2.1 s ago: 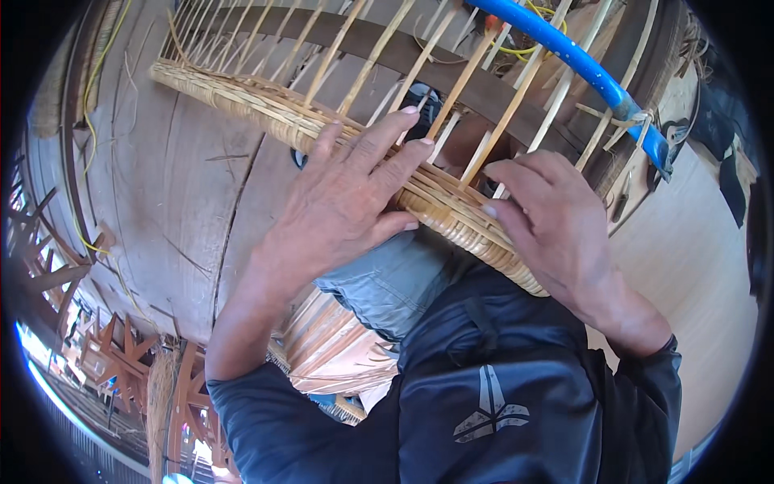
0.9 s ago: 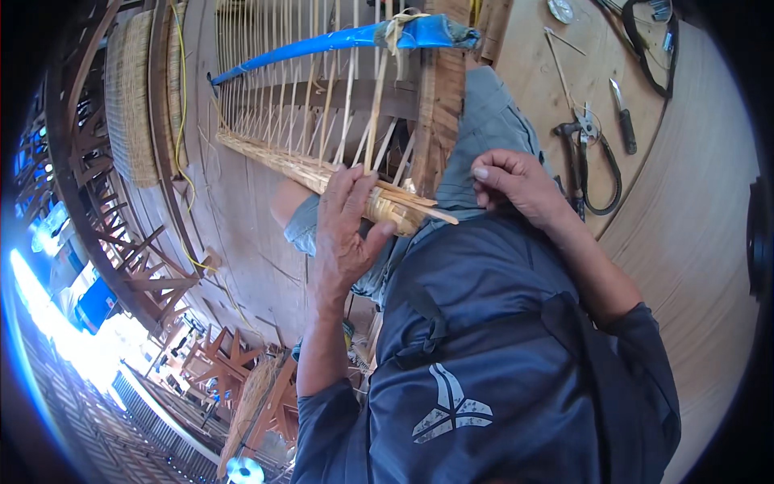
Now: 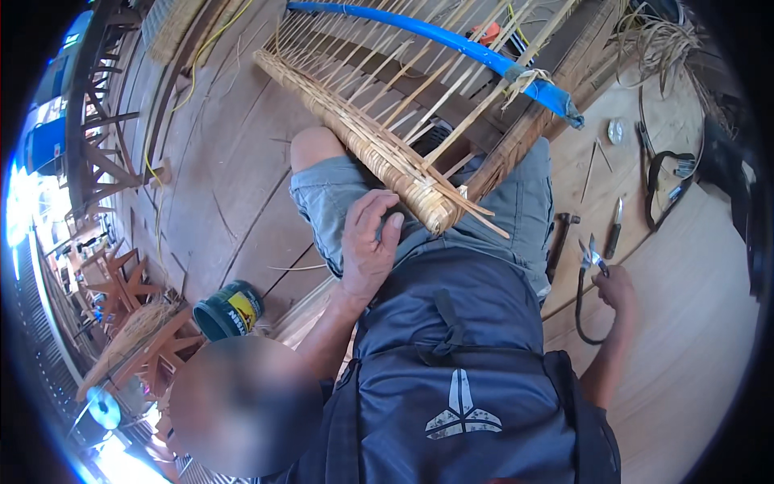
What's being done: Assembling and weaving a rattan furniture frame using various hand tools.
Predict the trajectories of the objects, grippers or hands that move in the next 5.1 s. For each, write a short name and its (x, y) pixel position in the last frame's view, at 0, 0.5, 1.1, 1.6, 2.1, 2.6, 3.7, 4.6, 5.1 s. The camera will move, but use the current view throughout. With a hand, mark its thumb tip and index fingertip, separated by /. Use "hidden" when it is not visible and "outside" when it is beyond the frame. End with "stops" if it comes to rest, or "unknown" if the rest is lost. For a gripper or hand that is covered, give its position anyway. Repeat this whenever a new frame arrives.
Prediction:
rattan frame with blue pipe: (423, 73) (437, 85) (454, 64) (437, 69) (419, 81) (427, 101) (409, 97) stops
black-handled shears: (593, 276) (562, 299) (586, 247) (588, 269) (556, 275) (490, 242) (484, 233) (550, 269) (548, 273)
short rattan strip end: (481, 219) hidden hidden hidden hidden (447, 211) (393, 145) (446, 208) (228, 133)
left hand: (411, 222)/(393, 197) (455, 177)/(453, 172) (437, 196)/(441, 189) (403, 195)/(412, 186) (410, 163)/(410, 170) (416, 154)/(417, 165) (415, 154)/(418, 164) (457, 247)/(445, 199) (272, 149)/(276, 143)
right hand: (597, 277)/(601, 283) (561, 310)/(545, 289) (568, 248)/(587, 248) (578, 252)/(588, 248) (562, 241)/(531, 280) (480, 213)/(478, 278) (483, 197)/(478, 263) (539, 288)/(529, 278) (534, 308)/(530, 254)

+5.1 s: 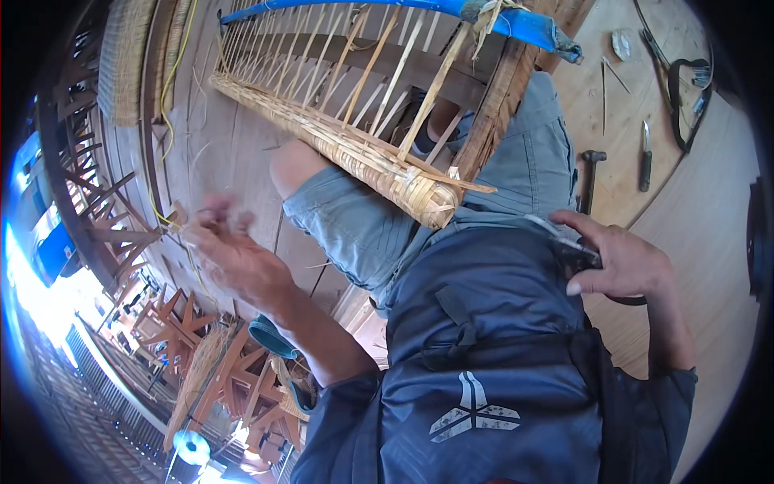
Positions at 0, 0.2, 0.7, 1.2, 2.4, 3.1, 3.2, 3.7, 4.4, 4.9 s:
rattan frame with blue pipe: (381, 67) (381, 67) (381, 67) (381, 67) (381, 67) (381, 67) (381, 67) (385, 45) (365, 63) (357, 69)
black-handled shears: (578, 252) (574, 251) (562, 246) (509, 242) (476, 267) (548, 280) (626, 239) (642, 194) stops
black hammer: (590, 179) (590, 179) (590, 179) (590, 179) (590, 179) (590, 179) (590, 179) (590, 179) (614, 196) (507, 184)
short rattan strip end: (467, 185) (467, 185) (470, 183) (413, 162) (450, 125) hidden hidden hidden hidden hidden
left hand: (229, 213)/(234, 199) (413, 243)/(380, 199) (451, 192)/(446, 174) (406, 151)/(400, 158) (435, 139)/(421, 149) (232, 160)/(250, 155) (221, 175)/(228, 172) (429, 215)/(395, 143) (380, 171)/(385, 149) (391, 162)/(396, 151)
right hand: (567, 292)/(556, 221) (571, 271)/(566, 264) (564, 205)/(553, 267) (496, 190)/(502, 266) (486, 206)/(451, 260) (565, 224)/(526, 270) (637, 206)/(609, 229) (620, 195)/(636, 187) (613, 202)/(600, 182) (498, 201)/(497, 194)

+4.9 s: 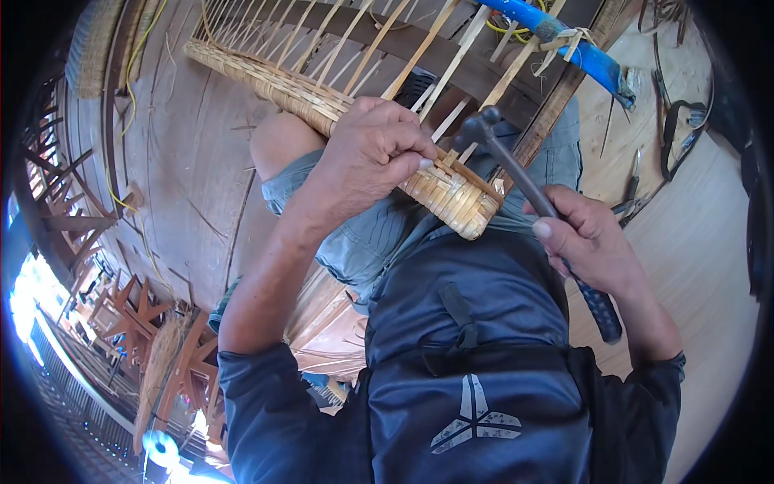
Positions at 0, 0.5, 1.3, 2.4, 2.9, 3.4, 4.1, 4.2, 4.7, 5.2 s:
rattan frame with blue pipe: (399, 54) (399, 67) (410, 70) (413, 51) (421, 46) (423, 6) (429, 50) (431, 53) (407, 21) (412, 52)
black hammer: (538, 206) (521, 225) (559, 193) (610, 207) (606, 212) (594, 208) (603, 195) (608, 196) (626, 203) (615, 181)
small black-handled knife: (633, 179) (633, 179) (633, 179) (633, 179) (633, 179) (633, 179) (633, 179) (633, 179) (633, 179) (667, 191)
left hand: (418, 166)/(426, 155) (415, 162)/(429, 150) (457, 240)/(436, 183) (463, 243)/(430, 183) (451, 228)/(386, 155) (295, 110)/(317, 98) (364, 172)/(395, 144) (385, 189)/(420, 163) (374, 200)/(407, 165) (413, 222)/(445, 199)
right hand: (538, 225)/(530, 216) (525, 245)/(529, 226) (554, 213)/(563, 236) (596, 224)/(590, 232) (591, 212)/(584, 221) (586, 202)/(586, 211) (600, 196)/(592, 199) (602, 198)/(602, 196) (618, 198)/(626, 189) (648, 189)/(655, 184)

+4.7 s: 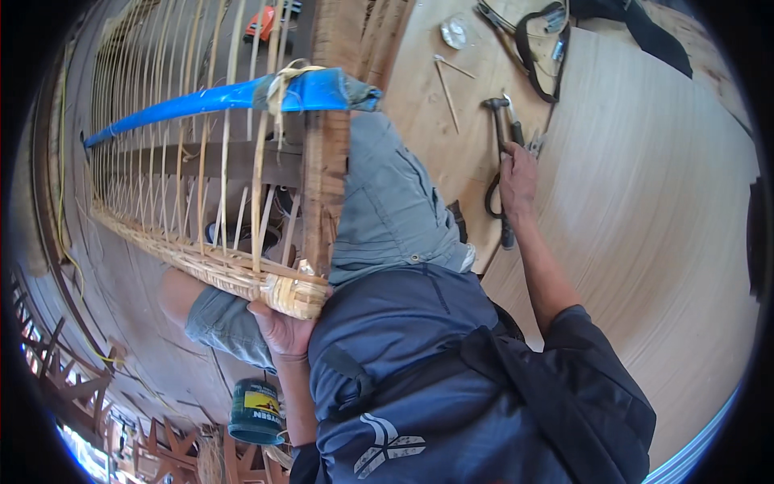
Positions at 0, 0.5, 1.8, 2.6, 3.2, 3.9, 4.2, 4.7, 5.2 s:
rattan frame with blue pipe: (212, 133) (225, 161) (246, 183) (247, 182) (207, 142) (256, 138) (262, 149) (252, 157) (201, 140)
black hammer: (503, 163) (456, 163) stops
small black-handled knife: (514, 121) (549, 120) (359, 278) (357, 272) (435, 172) (413, 215) (397, 209) (353, 211) (383, 262)
left hand: (246, 306)/(272, 256) (273, 315)/(308, 271) (302, 302)/(329, 263) (303, 304)/(329, 265) (148, 264)/(158, 271) (124, 201)/(132, 206) (126, 200)/(130, 204) (129, 201)/(129, 206) (125, 206)/(122, 214)
right hand: (508, 155)/(512, 141) (529, 130)/(535, 120) (374, 303)/(371, 267) (361, 283)/(350, 261) (435, 183)/(432, 183) (404, 247)/(403, 230) (374, 250)/(377, 228) (326, 253)/(319, 224) (363, 283)/(356, 254)

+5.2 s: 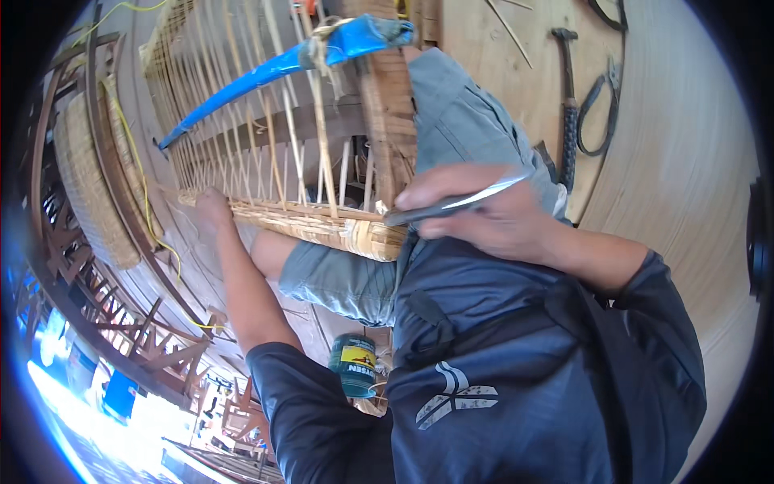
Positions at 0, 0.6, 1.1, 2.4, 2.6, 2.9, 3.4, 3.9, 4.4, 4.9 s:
rattan frame with blue pipe: (278, 115) (307, 75) (281, 66) (264, 192) (271, 183) (287, 178) (288, 160) (271, 171) (279, 168) (279, 168)
small black-handled knife: (460, 202) (494, 45) hidden hidden hidden hidden hidden hidden hidden hidden
long rattan weaving strand: hidden (225, 299) (225, 299) (225, 299) (225, 299) (225, 299) (225, 299) (225, 299) (224, 306) (185, 283)
left hand: (212, 187)/(211, 195) (212, 200)/(227, 184) (209, 202)/(223, 182) (285, 295)/(289, 287) (297, 288)/(299, 273) (322, 267)/(321, 253) (329, 244)/(336, 227) (284, 260)/(274, 260) (244, 277)/(240, 268) (314, 373)/(325, 376)
right hand: (437, 225)/(428, 195) (497, 76)/(493, 52) (419, 23)/(416, 9) (246, 107)/(226, 73) (259, 73)/(237, 41) (289, 35)/(278, 7) (314, 30)/(314, 11) (244, 164)/(239, 157) (260, 260)/(259, 257) (188, 128)/(178, 132)

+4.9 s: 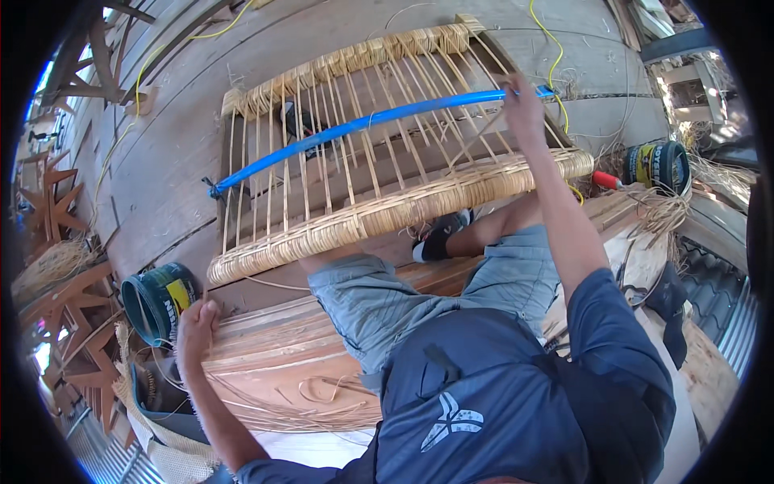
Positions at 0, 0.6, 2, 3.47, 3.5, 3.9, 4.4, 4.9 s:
long rattan weaving strand: (478, 136) (477, 109) (409, 134) (369, 134) (359, 136) (343, 159) (246, 203) (259, 198)
left hand: (212, 297)/(216, 313) (459, 109)/(447, 110) (393, 149)/(385, 156) (346, 158)/(342, 159) (333, 164)/(329, 164) (306, 167)/(302, 169) (253, 189)/(253, 187) (273, 185)/(275, 181)
right hand: (506, 92)/(503, 81) (497, 99)/(490, 80) (432, 141)/(436, 138) (364, 155)/(375, 149) (356, 155)/(366, 145) (331, 163)/(343, 163) (280, 186)/(284, 180) (289, 182)/(298, 182)

